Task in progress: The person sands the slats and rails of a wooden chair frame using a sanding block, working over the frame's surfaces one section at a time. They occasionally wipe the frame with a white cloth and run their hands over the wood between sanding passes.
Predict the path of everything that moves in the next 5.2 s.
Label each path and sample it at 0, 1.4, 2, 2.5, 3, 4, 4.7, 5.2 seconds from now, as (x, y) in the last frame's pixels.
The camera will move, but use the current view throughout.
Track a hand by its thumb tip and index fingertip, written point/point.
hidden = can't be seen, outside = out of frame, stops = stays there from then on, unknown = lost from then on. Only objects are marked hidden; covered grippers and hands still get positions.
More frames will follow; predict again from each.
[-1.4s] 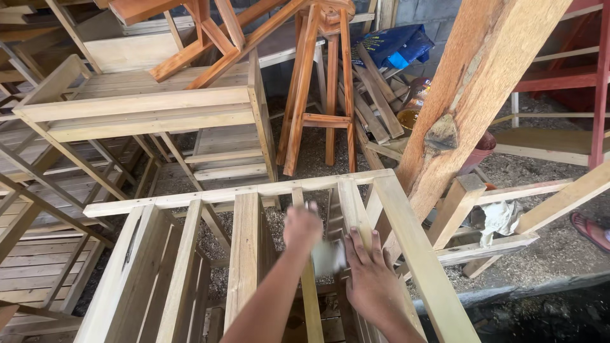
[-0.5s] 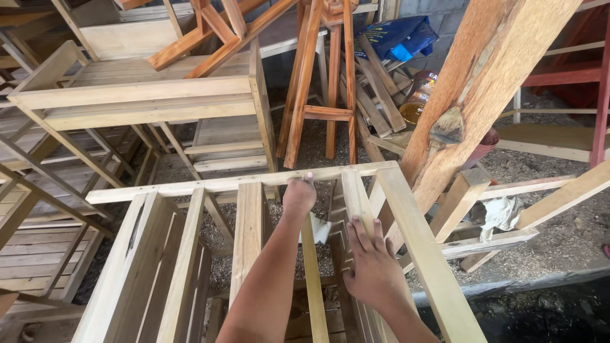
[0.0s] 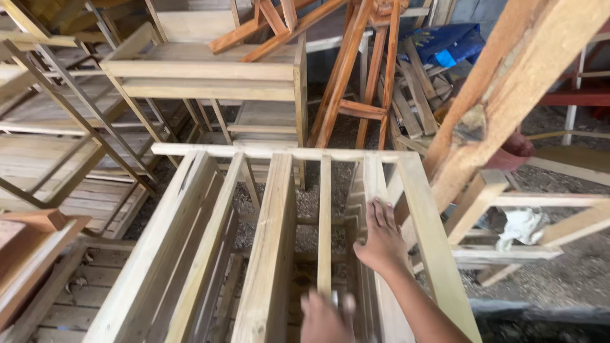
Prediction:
orange sandpaper sheet with white backing: (335, 301) outside outside (335, 296) (342, 247) (347, 187) (336, 238) (331, 239)
left hand: (348, 293)/(319, 287) (348, 285)/(314, 288) (342, 313)/(307, 291) (354, 275)/(312, 257) (335, 221)/(311, 194) (344, 149)/(323, 147) (322, 197)/(340, 205) (326, 188)/(331, 199)
right hand: (357, 243)/(371, 199) (365, 335)/(361, 287) (377, 319)/(361, 272) (361, 293)/(363, 251) (373, 284)/(363, 238) (375, 286)/(368, 237) (343, 204)/(363, 191) (348, 203)/(341, 201)

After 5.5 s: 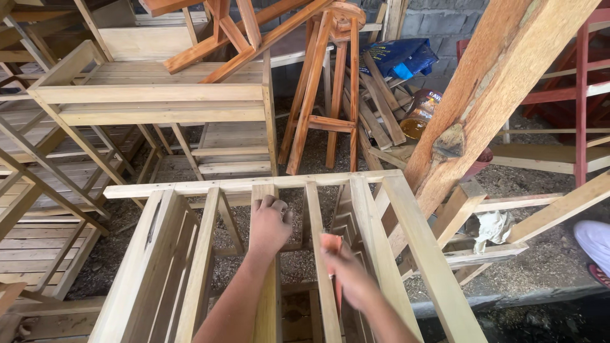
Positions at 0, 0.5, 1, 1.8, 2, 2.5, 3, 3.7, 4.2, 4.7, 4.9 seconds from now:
orange sandpaper sheet with white backing: (333, 255) (317, 209) (345, 231) (315, 231) (346, 243) (322, 272) (321, 218) (333, 287) outside outside outside
left hand: (293, 211)/(286, 208) (297, 215)/(291, 219) (299, 215)/(295, 222) (294, 209)/(294, 219) (295, 208)/(292, 215) (297, 208)/(294, 218) (296, 204)/(292, 213) (312, 292)/(303, 299) (308, 309)/(299, 319) (309, 308)/(301, 311) (310, 303)/(301, 308)
right hand: (323, 245)/(323, 243) (299, 182)/(309, 188) (303, 203)/(315, 202) (302, 233)/(328, 216) (315, 224)/(324, 203) (310, 273)/(324, 271) (308, 219)/(320, 216) (304, 240)/(322, 246) outside outside outside

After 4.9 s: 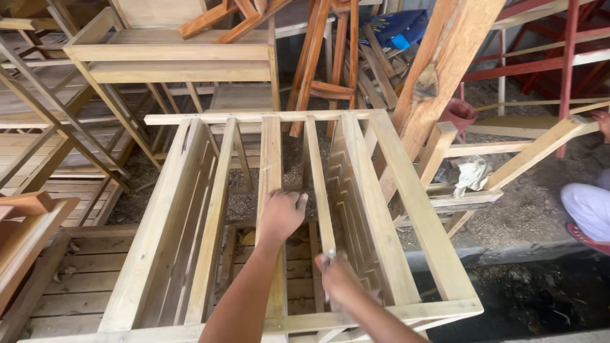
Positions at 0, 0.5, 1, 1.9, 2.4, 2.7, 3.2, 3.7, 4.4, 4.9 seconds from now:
orange sandpaper sheet with white backing: (330, 259) (365, 278) (316, 202) (343, 279) (322, 223) (325, 228) (322, 216) (323, 229) (316, 172) (316, 176)
left hand: (306, 192)/(300, 201) (305, 200)/(298, 210) (294, 192)/(292, 204) (295, 193)/(294, 205) (293, 191)/(293, 204) (299, 192)/(294, 199) (298, 193)/(293, 204) (300, 176)/(293, 191) (299, 148)/(291, 145) (299, 148)/(292, 150)
right hand: (321, 248)/(329, 256) (317, 243)/(337, 240) (309, 197)/(322, 173) (317, 303)/(320, 272) (318, 248)/(318, 231) (329, 248)/(319, 235) (329, 234)/(312, 226) (323, 248)/(321, 234) (318, 185)/(310, 174) (318, 186)/(314, 177)

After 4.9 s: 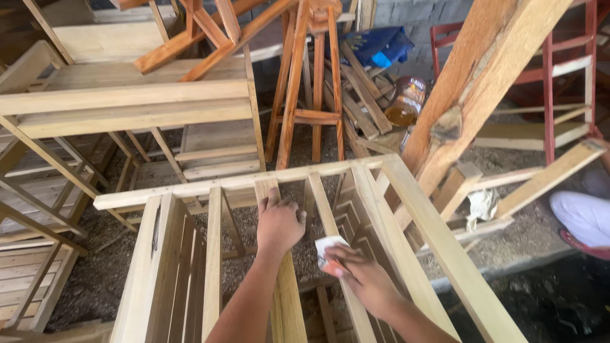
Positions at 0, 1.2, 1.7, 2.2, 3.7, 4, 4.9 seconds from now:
orange sandpaper sheet with white backing: (331, 252) (319, 194) (321, 174) (323, 172) (335, 226) (347, 281) (322, 178)
left hand: (302, 211)/(293, 212) (307, 211)/(294, 217) (304, 210)/(295, 215) (298, 208)/(294, 216) (288, 202)/(289, 206) stops
right hand: (336, 267)/(328, 251) (323, 217)/(319, 196) (309, 196)/(308, 170) (304, 182)/(307, 166) (336, 243)/(328, 232) (356, 290)/(344, 277) (315, 195)/(309, 179)

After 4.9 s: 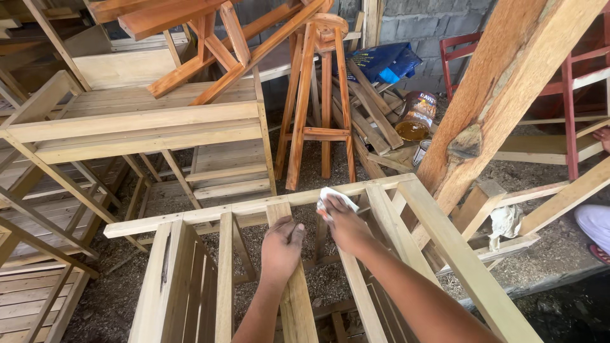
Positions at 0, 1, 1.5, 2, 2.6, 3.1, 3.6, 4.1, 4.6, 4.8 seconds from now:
orange sandpaper sheet with white backing: (335, 200) (329, 262) (292, 285) (265, 216) (260, 217) (264, 199) (274, 197) (277, 220) (262, 275) (256, 232)
left hand: (301, 227)/(301, 230) (311, 250)/(306, 250) (311, 311)/(305, 296) (299, 218)/(296, 208) (292, 223)/(288, 215) (298, 218)/(294, 199) (296, 223)/(289, 214) (299, 247)/(294, 230) (295, 287)/(282, 259) (284, 222)/(274, 204)
right hand: (328, 218)/(321, 201) (341, 242)/(334, 239) (337, 280)/(328, 239) (343, 285)/(328, 237) (344, 286)/(328, 235) (346, 286)/(328, 236) (349, 286)/(328, 237) (345, 284)/(326, 237) (344, 282)/(329, 237) (346, 279)/(328, 235)

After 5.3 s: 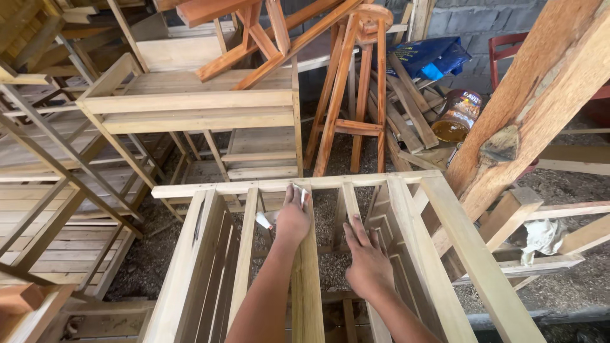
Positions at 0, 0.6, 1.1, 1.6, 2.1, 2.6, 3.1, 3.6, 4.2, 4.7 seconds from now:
orange sandpaper sheet with white backing: (279, 211) (295, 198) (296, 199) (300, 205) (303, 228) (303, 244) (304, 305) (306, 211) (291, 199) (285, 227)
left hand: (306, 198)/(296, 180) (302, 202)/(290, 190) (306, 205)/(295, 198) (305, 211)/(291, 193) (317, 230)/(287, 220) (318, 239)/(288, 228) (321, 298)/(285, 279) (317, 208)/(287, 199) (324, 195)/(301, 179) (298, 243)/(306, 212)

